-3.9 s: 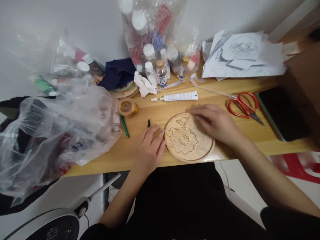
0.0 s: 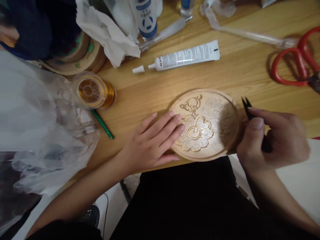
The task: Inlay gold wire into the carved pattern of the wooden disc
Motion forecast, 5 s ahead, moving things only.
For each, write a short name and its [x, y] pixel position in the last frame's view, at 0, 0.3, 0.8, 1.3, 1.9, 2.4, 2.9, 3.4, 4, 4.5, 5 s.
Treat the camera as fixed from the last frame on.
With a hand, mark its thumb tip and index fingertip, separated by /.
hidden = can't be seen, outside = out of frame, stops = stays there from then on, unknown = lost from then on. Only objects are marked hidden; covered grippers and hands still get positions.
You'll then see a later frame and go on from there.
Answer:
round wooden disc with flower pattern: [203, 125] [205, 126] [204, 124] [202, 121] [201, 120] [201, 119] [200, 119] [199, 118] stops
black tweezers: hidden [263, 108] [275, 99] [278, 99] [292, 92] [302, 74] [226, 140] [200, 137] [202, 132] [184, 139] [201, 149]
left hand: [180, 158]/[182, 127] [181, 155]/[181, 127] [186, 153]/[182, 130] [179, 148]/[177, 123] [178, 146]/[179, 120] [178, 145]/[179, 119] stops

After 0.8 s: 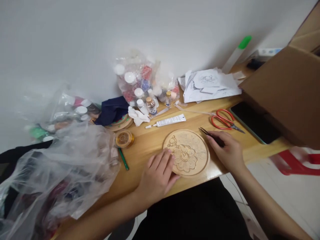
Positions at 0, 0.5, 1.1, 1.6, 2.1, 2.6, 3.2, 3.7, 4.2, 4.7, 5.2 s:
round wooden disc with flower pattern: [186, 153] [185, 152] [185, 151] [185, 151] [184, 150] [184, 150] [184, 150] [181, 148] [182, 149] stops
black tweezers: [213, 137] [216, 136] [219, 133] [219, 126] [192, 153] [184, 155] [185, 153] [177, 156] [186, 160] stops
left hand: [178, 173]/[174, 157] [175, 172]/[171, 154] [175, 172]/[172, 152] [174, 171]/[172, 152] stops
right hand: [207, 136]/[207, 134] [210, 136]/[210, 131] [211, 133]/[210, 129] [210, 127]/[213, 125] [184, 154]/[178, 147] [178, 157]/[170, 153] [182, 157]/[173, 154] [170, 148]/[171, 150] [178, 160]/[175, 160] [178, 158]/[174, 153] [177, 157]/[175, 152]

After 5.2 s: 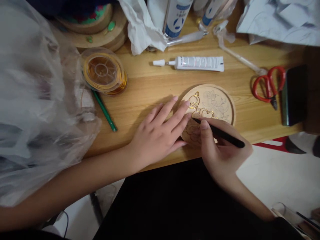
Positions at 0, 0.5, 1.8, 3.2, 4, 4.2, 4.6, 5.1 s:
black tweezers: [219, 133] [218, 132] [220, 132] [219, 134] [225, 130] [229, 129] [262, 118] [243, 129]
right hand: [200, 126]/[200, 119] [199, 125]/[199, 120] [200, 124]/[199, 120] [199, 127]/[196, 121] [202, 128]/[200, 119] [205, 127]/[204, 118] [236, 111]/[235, 103] [218, 125]/[225, 110]

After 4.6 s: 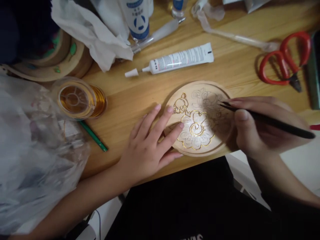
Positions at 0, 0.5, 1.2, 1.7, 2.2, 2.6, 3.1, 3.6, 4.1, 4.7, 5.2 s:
round wooden disc with flower pattern: [198, 119] [201, 119] [201, 118] [201, 118] [200, 118] [201, 119] [200, 118] [201, 118] [200, 119] [200, 121] [197, 137]
black tweezers: [266, 120] [238, 139] [221, 129] [210, 122] [209, 124] [209, 124] [208, 125] [208, 124] [208, 125] [212, 120] [245, 116]
left hand: [177, 149]/[181, 125] [179, 151]/[179, 124] [178, 147]/[179, 123] [179, 147]/[178, 124] [179, 146]/[178, 124] [179, 146]/[178, 124] [178, 146]/[177, 123] [178, 146]/[177, 123] [178, 145]/[177, 124] [177, 146]/[180, 124] [156, 130]/[146, 102]
right hand: [233, 111]/[229, 105] [212, 132]/[211, 119] [206, 135]/[196, 120] [195, 127]/[191, 121] [194, 126]/[189, 123] [193, 126]/[188, 124] [194, 128]/[186, 125] [194, 127]/[187, 123] [191, 128]/[185, 124] [208, 117]/[200, 109] [236, 118]/[223, 110]

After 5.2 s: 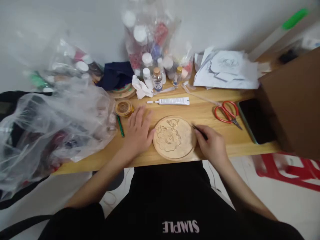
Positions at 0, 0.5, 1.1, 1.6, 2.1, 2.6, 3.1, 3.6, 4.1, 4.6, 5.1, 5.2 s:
round wooden disc with flower pattern: [174, 137] [169, 141] [171, 132] [170, 131] stops
black tweezers: [201, 131] [193, 133] [188, 116] [178, 121] stops
left hand: [154, 129]/[152, 113] [164, 151]/[156, 128] [169, 144]/[160, 123] [170, 135]/[168, 121] stops
right hand: [195, 131]/[192, 127] [188, 133]/[184, 129] [183, 116]/[179, 114] [175, 120]/[175, 121] [174, 121]/[174, 122] [174, 122]/[174, 124] [174, 121]/[174, 124] [174, 121]/[175, 124] [175, 121]/[174, 121] stops

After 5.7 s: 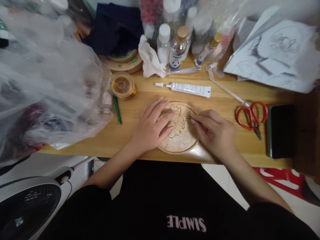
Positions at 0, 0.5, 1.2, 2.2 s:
black tweezers: [196, 121] [188, 120] [187, 119] [191, 118]
right hand: [193, 120]/[190, 116] [187, 118]/[186, 117] [186, 119]/[187, 120] [191, 115]/[194, 121]

